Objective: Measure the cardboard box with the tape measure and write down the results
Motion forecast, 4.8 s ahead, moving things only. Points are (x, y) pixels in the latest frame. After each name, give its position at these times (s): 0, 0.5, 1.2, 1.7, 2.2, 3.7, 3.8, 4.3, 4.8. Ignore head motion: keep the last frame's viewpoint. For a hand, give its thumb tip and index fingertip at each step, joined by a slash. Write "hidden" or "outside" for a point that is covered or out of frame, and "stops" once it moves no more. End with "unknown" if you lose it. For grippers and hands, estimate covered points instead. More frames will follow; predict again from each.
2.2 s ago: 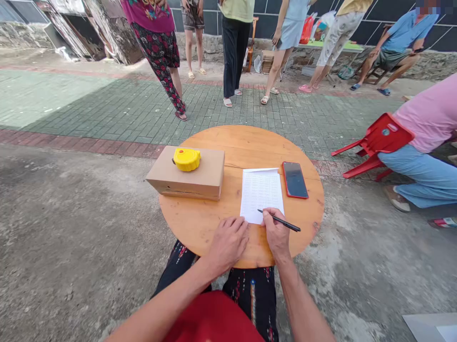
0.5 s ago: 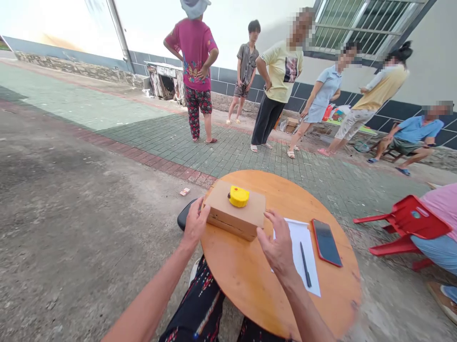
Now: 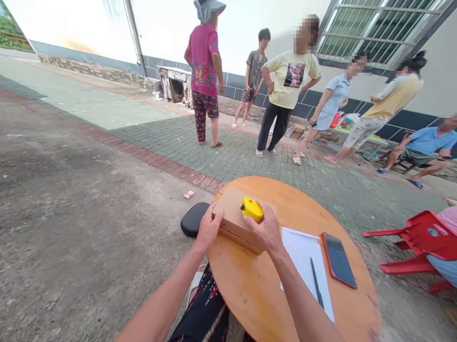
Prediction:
brown cardboard box: (239, 220) (246, 227) (254, 247) (250, 233) (256, 235) stops
yellow tape measure: (252, 210) (272, 222) (306, 242) (310, 228) (300, 264) (321, 237) (322, 238) (321, 240) (324, 241)
left hand: (222, 210)/(221, 202) (223, 215)/(222, 207) (225, 235)/(220, 212) (233, 215)/(229, 199) (246, 229)/(247, 223) (232, 195)/(228, 199) stops

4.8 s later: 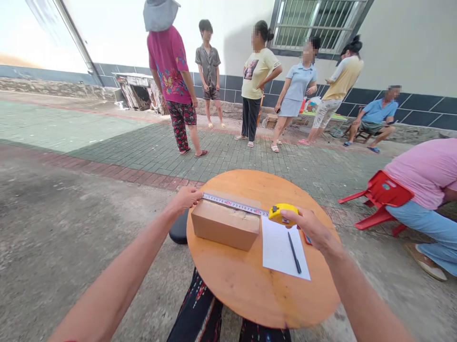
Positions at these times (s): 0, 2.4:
yellow tape measure: (284, 214) (267, 296)
left hand: (204, 195)/(199, 198) (235, 217)/(233, 203)
right hand: (281, 210)/(278, 217) (271, 299)/(257, 291)

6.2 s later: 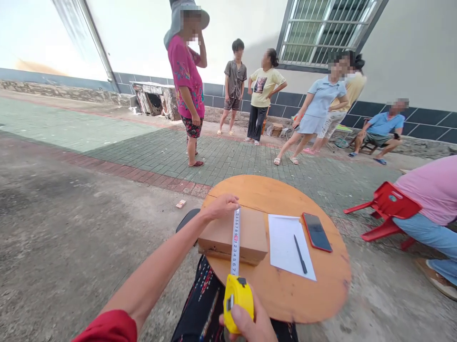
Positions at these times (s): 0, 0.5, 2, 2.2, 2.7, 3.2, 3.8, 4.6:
brown cardboard box: (233, 235) (233, 235) (236, 202) stops
yellow tape measure: (239, 302) (254, 271) (243, 194) stops
black pen: (300, 255) (300, 255) (300, 255) (300, 255) (284, 276) outside (328, 297) (304, 268)
left hand: (240, 206)/(238, 212) (218, 245)/(224, 240) (221, 211)/(210, 198) (219, 238)/(211, 224) (274, 295)/(270, 294) (291, 307)/(288, 314) (282, 303)/(292, 301) (283, 289)/(287, 274)
right hand: (236, 303)/(234, 284) (243, 288)/(249, 250) (281, 214)/(276, 211) (303, 242)/(303, 247) (290, 285)/(286, 274) (287, 341)/(283, 318) (316, 281)/(308, 275) (291, 257)/(288, 261)

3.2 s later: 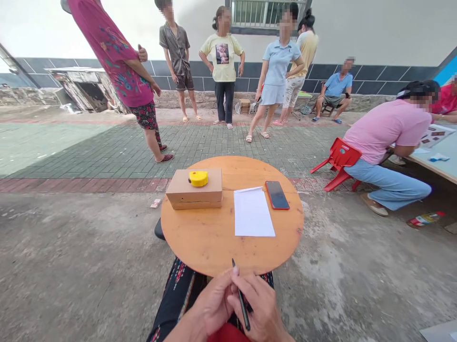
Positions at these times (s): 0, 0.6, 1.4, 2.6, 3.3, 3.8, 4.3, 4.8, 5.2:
black pen: (241, 296) (278, 247) (262, 229) (260, 230) (262, 230) stops
left hand: (240, 267)/(241, 273) (242, 264)/(251, 259) (246, 252)/(249, 239) stops
right hand: (236, 295)/(230, 279) (267, 237)/(264, 234) (251, 223)/(249, 228) (249, 224)/(247, 229) (250, 223)/(248, 228) stops

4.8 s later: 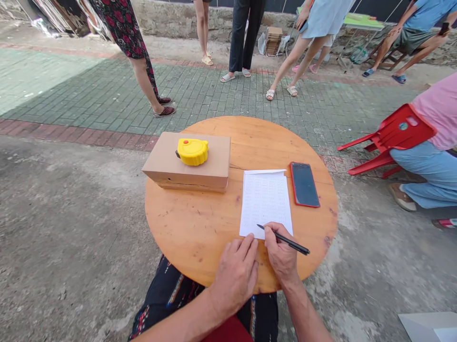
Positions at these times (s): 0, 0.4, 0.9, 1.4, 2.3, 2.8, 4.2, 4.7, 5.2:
black pen: (283, 239) (282, 239) (280, 239) (281, 239) (282, 239) (284, 241) (291, 240) (289, 240) (276, 216)
right hand: (267, 227)/(263, 230) (267, 227)/(263, 230) (265, 227)/(261, 231) (266, 227)/(261, 232) (267, 227)/(263, 231) (269, 228)/(265, 232) (273, 228)/(269, 230) (273, 227)/(269, 230) (278, 216)/(272, 199)

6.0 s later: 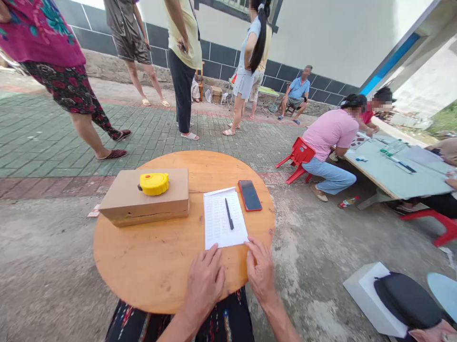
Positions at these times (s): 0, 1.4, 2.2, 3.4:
brown cardboard box: (146, 198) hidden (111, 270) (111, 270)
yellow tape measure: (154, 183) (208, 183) (204, 262) (218, 317)
right hand: (253, 251)/(244, 242) (202, 183)/(202, 178) (200, 286)/(193, 254) outside/(209, 311)

